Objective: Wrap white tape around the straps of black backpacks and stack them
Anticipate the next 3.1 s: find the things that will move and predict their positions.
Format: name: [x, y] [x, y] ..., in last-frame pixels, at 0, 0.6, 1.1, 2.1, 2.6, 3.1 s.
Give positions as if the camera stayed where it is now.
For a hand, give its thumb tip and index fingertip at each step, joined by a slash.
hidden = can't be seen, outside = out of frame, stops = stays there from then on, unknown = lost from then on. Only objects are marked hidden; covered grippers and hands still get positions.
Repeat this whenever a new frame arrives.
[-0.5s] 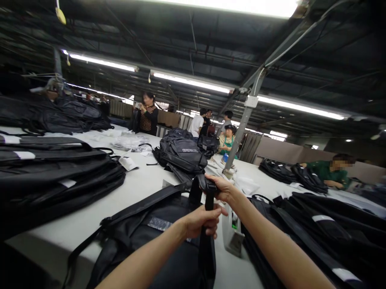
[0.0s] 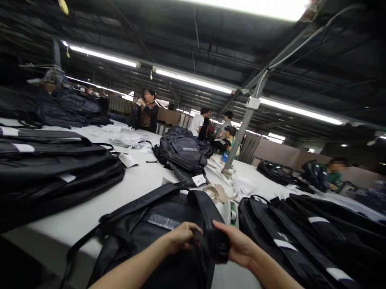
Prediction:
black backpack: [158, 241] [158, 249] [155, 242] [153, 230] [152, 228] [155, 218]
left hand: [202, 239]/[204, 235] [203, 236]/[207, 259] [205, 229]/[203, 228] [190, 225]/[186, 237] [184, 233]/[180, 240] [182, 226]/[180, 239]
right hand: [211, 221]/[209, 230] [206, 263]/[202, 261] [203, 257]/[205, 238] [187, 248]/[184, 249] [209, 202]/[208, 205] [207, 195]/[208, 195]

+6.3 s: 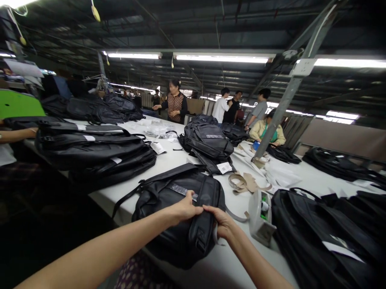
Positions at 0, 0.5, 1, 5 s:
white and brown paper strip: [215, 233] [205, 218] [216, 224] [213, 216]
left hand: [202, 208]/[195, 195] [205, 230]/[197, 241] [196, 242]/[201, 223] [203, 214]/[205, 207]
right hand: [202, 208]/[199, 210] [204, 205]/[202, 207] [204, 205]/[202, 215] [213, 198]/[211, 211]

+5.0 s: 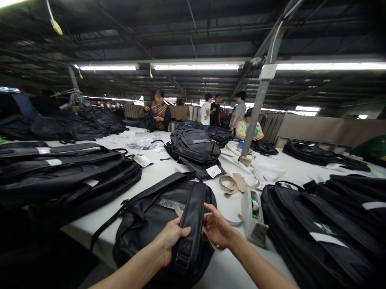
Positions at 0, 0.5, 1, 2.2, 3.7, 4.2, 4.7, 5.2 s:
white and brown paper strip: [203, 230] [200, 227] [206, 234] [206, 226] [184, 215] [186, 220] [185, 223] [183, 223]
left hand: [193, 230]/[194, 221] [192, 219]/[191, 222] [192, 222]/[191, 223] [192, 222]/[191, 224] [193, 221]/[195, 221] [188, 224]/[191, 226] [186, 225]/[186, 230] [185, 231]/[184, 233]
right hand: [201, 209]/[201, 224] [193, 220]/[194, 224] unknown

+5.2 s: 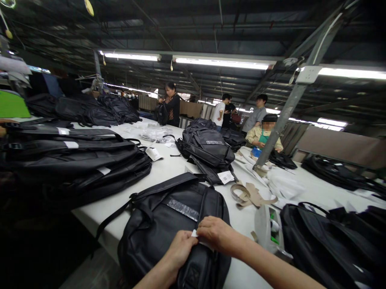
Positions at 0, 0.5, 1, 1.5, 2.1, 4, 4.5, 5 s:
black backpack: [172, 233] [175, 233] [172, 228] [173, 225] [171, 226] [179, 240] [190, 250] [207, 265]
white and brown paper strip: [195, 234] [202, 239] [208, 240] [208, 240] [207, 239] [245, 234] stops
piece of clear tape: hidden hidden [281, 236] [277, 239] [281, 272] hidden hidden hidden
left hand: [197, 244]/[197, 246] [203, 236]/[202, 244] [205, 236]/[203, 245] [204, 234]/[203, 244] [205, 234]/[204, 242] [125, 216]/[126, 216] [128, 231]/[128, 226] [163, 188]/[160, 195]
right hand: [200, 239]/[199, 241] [212, 253]/[197, 238] [288, 237]/[287, 250] [281, 237]/[281, 246] [283, 267]/[281, 283] unknown

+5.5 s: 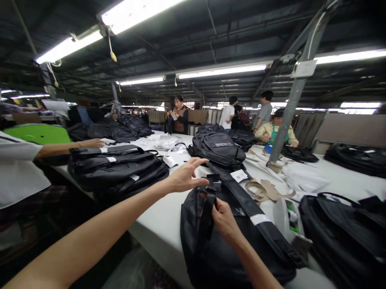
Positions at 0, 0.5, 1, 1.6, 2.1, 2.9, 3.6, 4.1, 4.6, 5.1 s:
black backpack: [235, 234] [235, 232] [229, 226] [224, 216] [221, 215] [223, 219] [226, 215] [227, 222] [229, 224] [230, 230]
left hand: [209, 185]/[211, 170] [211, 179]/[217, 170] [193, 224]/[206, 218] [193, 207]/[203, 212] [193, 196]/[206, 201] [214, 213]/[207, 224] [222, 194]/[224, 197] [215, 211]/[218, 211] [203, 209]/[205, 224] [212, 221]/[212, 231]
right hand: [206, 202]/[200, 202] [208, 186]/[201, 190] [201, 223]/[198, 230] [204, 218]/[201, 225] [208, 211]/[198, 216] [213, 164]/[208, 165] [215, 160]/[211, 164] [214, 211]/[213, 217] [207, 230]/[205, 232] [206, 241]/[202, 242]

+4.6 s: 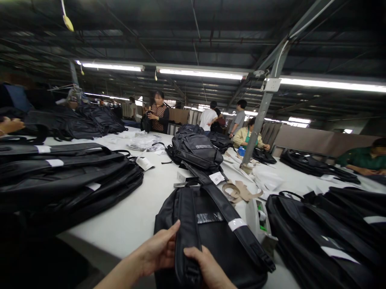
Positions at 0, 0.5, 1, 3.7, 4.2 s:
black backpack: [209, 239] [210, 244] [210, 240] [196, 243] [195, 243]
left hand: [181, 224]/[182, 242] [190, 236]/[191, 248] [186, 223]/[185, 223] [170, 224]/[169, 228] [165, 219]/[166, 238]
right hand: [185, 251]/[182, 252] [183, 263]/[179, 264] [237, 230]/[240, 221] [175, 218]/[179, 232] [168, 221]/[173, 228]

